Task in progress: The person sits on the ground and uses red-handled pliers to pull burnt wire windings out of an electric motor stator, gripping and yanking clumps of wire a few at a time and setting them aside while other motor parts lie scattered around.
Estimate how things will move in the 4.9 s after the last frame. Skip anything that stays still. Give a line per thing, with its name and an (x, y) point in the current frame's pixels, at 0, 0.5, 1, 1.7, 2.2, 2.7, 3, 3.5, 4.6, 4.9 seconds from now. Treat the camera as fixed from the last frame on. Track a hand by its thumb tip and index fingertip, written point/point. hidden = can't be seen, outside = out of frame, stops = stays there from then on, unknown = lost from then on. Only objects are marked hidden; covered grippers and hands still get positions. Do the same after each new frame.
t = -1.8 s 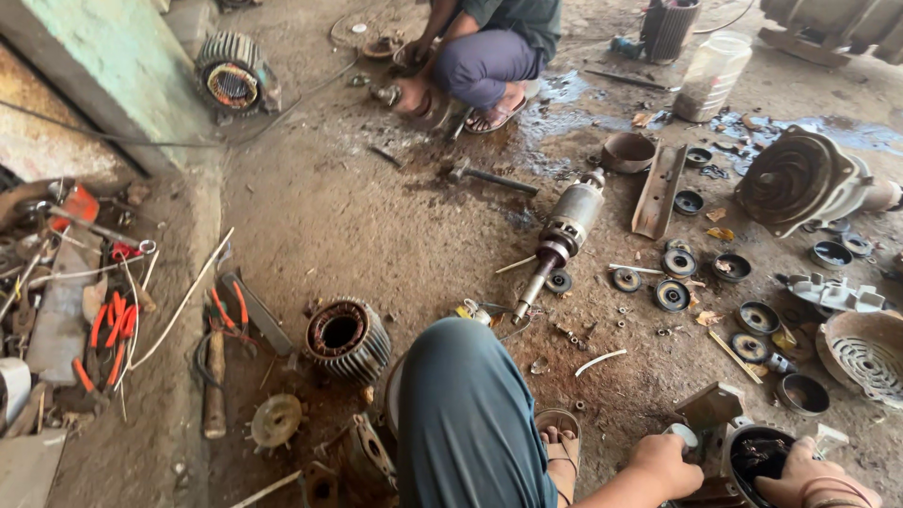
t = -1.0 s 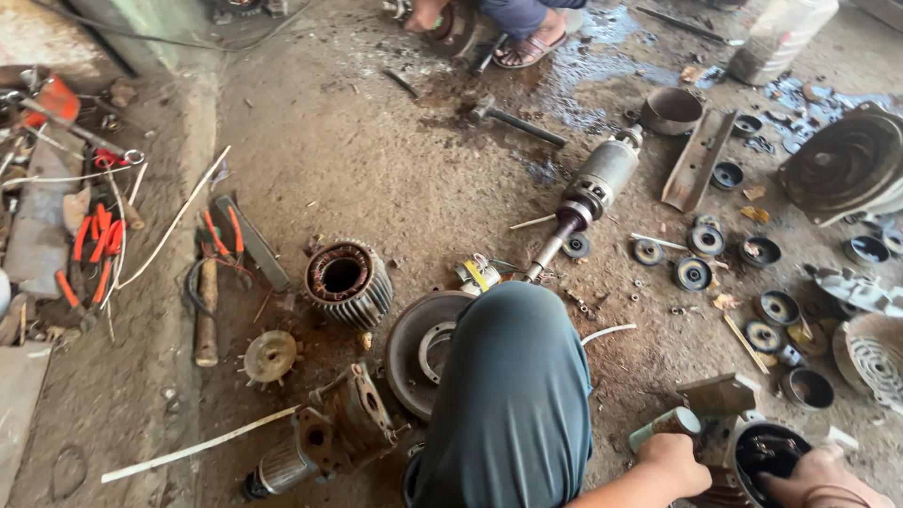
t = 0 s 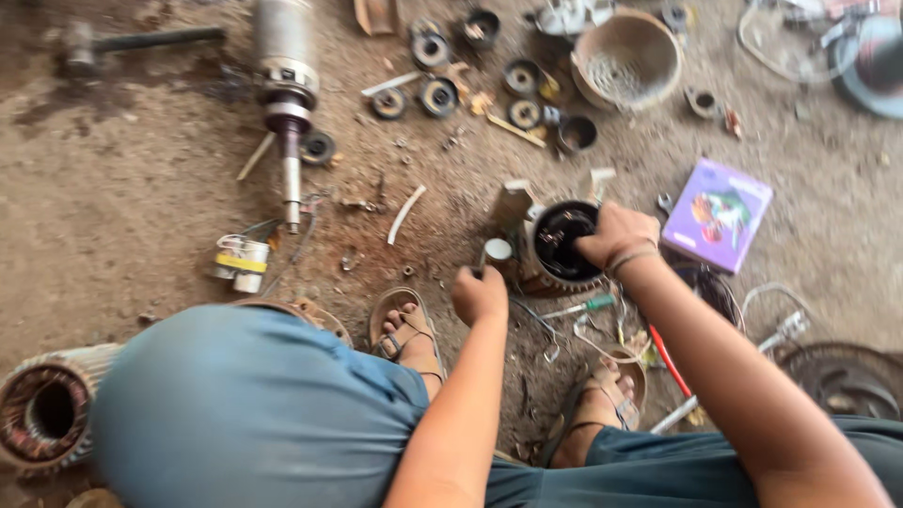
ribbed motor stator with burnt windings: (562, 246) (571, 248) (571, 248) (581, 251) (580, 248) (578, 247) (576, 244) (577, 246) (570, 249) (568, 245)
green-handled screwdriver: (586, 306) (586, 306) (675, 342) (630, 296) (604, 294) (583, 295) (591, 300) (576, 290) (580, 200) (585, 228)
left hand: (487, 265)/(481, 275) (445, 257)/(453, 264) (478, 193)/(482, 196) (554, 202)/(543, 180) (547, 195)/(544, 181) (541, 190)/(539, 187) (541, 181)/(537, 178) (539, 175)/(539, 173) (544, 192)/(531, 182) (543, 183)/(530, 173)
right hand: (576, 241)/(604, 220) (609, 319)/(608, 306) (691, 370)/(678, 345) (665, 332)/(673, 336) (632, 336)/(646, 336) (596, 337)/(608, 329) (600, 327)/(610, 313) (586, 322)/(591, 320) (578, 182)/(585, 191) (575, 178)/(586, 183)

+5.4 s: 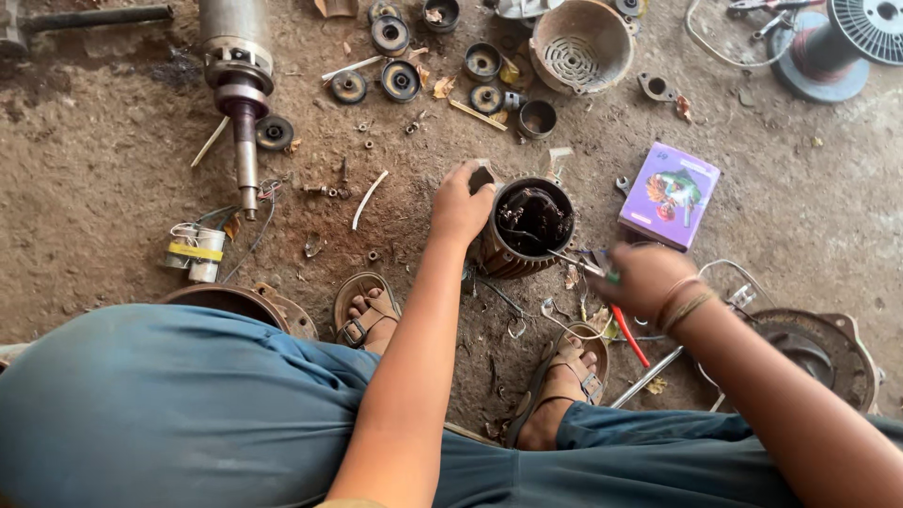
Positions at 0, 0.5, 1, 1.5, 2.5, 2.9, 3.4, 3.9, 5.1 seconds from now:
red-handled cutting pliers: (618, 310) (618, 310) (618, 310) (618, 310) (670, 338) (584, 293) (574, 260) (566, 277) (545, 167)
green-handled screwdriver: (593, 268) (560, 316) (512, 361) (508, 303) stops
left hand: (488, 184)/(475, 160) (524, 225)/(529, 222) (506, 238)/(512, 240) (511, 245)/(515, 247) (617, 330)/(597, 362) (564, 287)/(595, 322) (569, 265)/(584, 280) (572, 287)/(577, 311) (566, 189)/(568, 215)
right hand: (591, 283)/(618, 274) (581, 351)/(578, 338) (545, 374)/(542, 364) (567, 336)/(579, 332) (670, 333)/(667, 330) (590, 280)/(590, 293) (572, 239)/(593, 249) (571, 269)/(581, 274) (554, 182)/(587, 73)

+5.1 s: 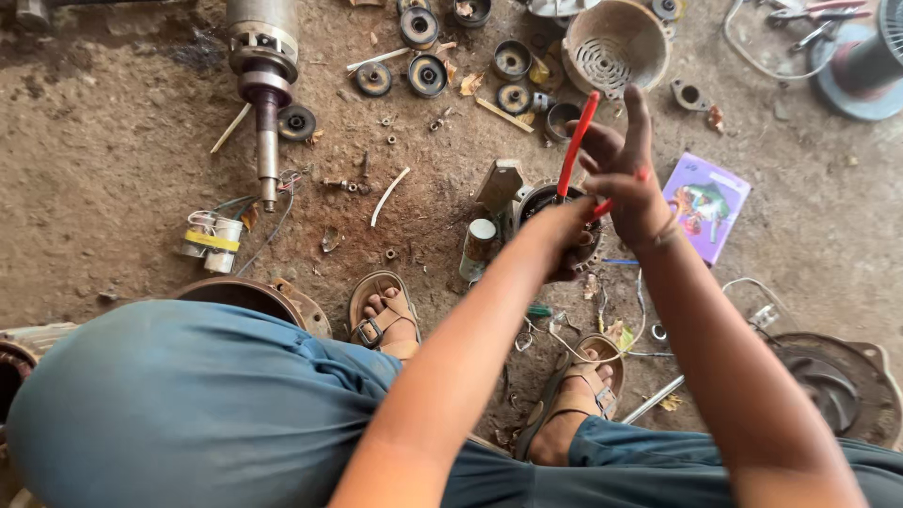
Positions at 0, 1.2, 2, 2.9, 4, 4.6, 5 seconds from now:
red-handled cutting pliers: (578, 176) (571, 181) (562, 181) (556, 180) (556, 193) (574, 148) (574, 147)
left hand: (594, 199)/(594, 225) (627, 129)/(614, 117) (601, 105)/(598, 120) (597, 102)/(565, 95) (573, 190)/(568, 134) (584, 171)/(570, 146) (598, 164)/(576, 144)
right hand: (589, 194)/(631, 83) (589, 77)/(577, 74) (567, 91)/(556, 101) (569, 94)/(560, 105) (572, 97)/(581, 76) (556, 93)/(558, 75) (574, 109)/(572, 92)

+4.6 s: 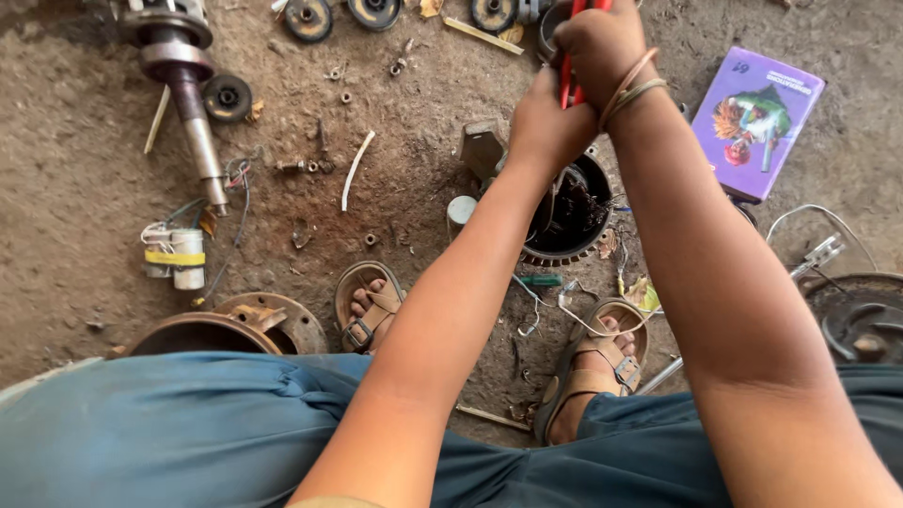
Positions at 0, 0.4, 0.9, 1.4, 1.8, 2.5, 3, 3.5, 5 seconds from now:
ribbed motor stator with burnt windings: (564, 206) (567, 212) (546, 205) (550, 197) (544, 202) (548, 208) (547, 210) (554, 208) (522, 198)
red-handled cutting pliers: (570, 87) (570, 88) (555, 87) (572, 84) (558, 101) (564, 106) (550, 105) (554, 94) (547, 64)
left hand: (591, 105)/(572, 69) (606, 103)/(576, 73) (591, 115)/(548, 61) (593, 123)/(551, 82) (594, 107)/(579, 109) (580, 121)/(557, 112) (584, 105)/(549, 80) (580, 113)/(554, 79) outside
right hand: (538, 9)/outside (565, 31)/(560, 4) (546, 14)/outside (562, 11)/outside (565, 10)/outside (571, 8)/outside (541, 25)/(544, 3) (552, 43)/(553, 12) (511, 44)/(524, 33)

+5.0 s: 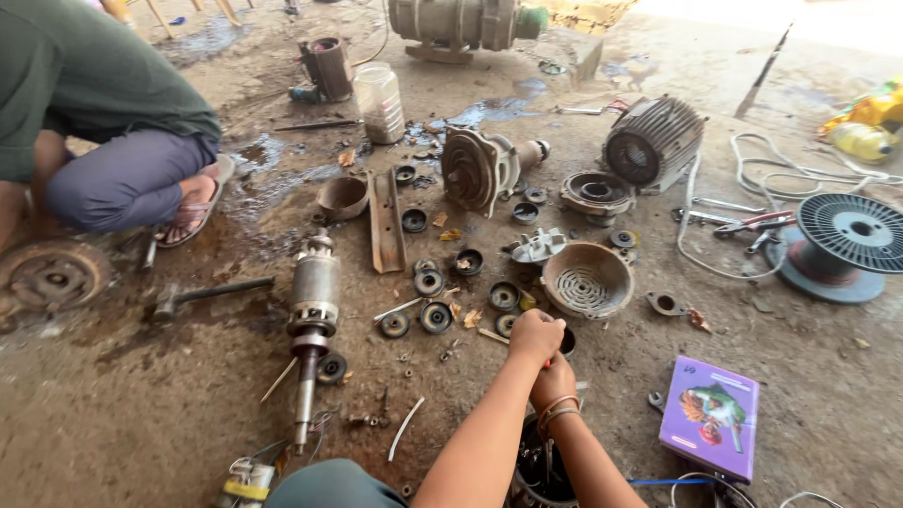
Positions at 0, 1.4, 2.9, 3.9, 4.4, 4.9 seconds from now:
red-handled cutting pliers: (547, 370) (550, 407) outside outside (637, 458) (611, 418)
left hand: (566, 315)/(555, 323) (569, 312)/(564, 323) outside/(629, 485) outside/(655, 501) (605, 384)/(573, 335) (613, 422)/(631, 443)
right hand: (523, 356)/(532, 350) (535, 351)/(538, 352) outside/(553, 505) outside (641, 480)/(642, 444) (635, 453)/(628, 423)

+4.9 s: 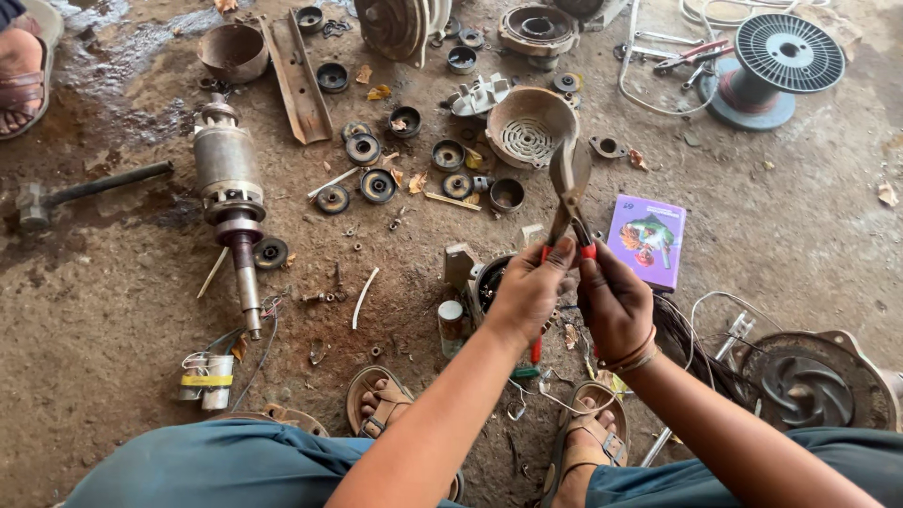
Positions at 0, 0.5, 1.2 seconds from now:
red-handled cutting pliers: (567, 237) (587, 236) (567, 334)
left hand: (571, 238)/(586, 256) (589, 237)/(602, 252) (575, 320)/(547, 325)
right hand: (588, 265)/(581, 242) (604, 265)/(612, 232) (584, 361)/(557, 335)

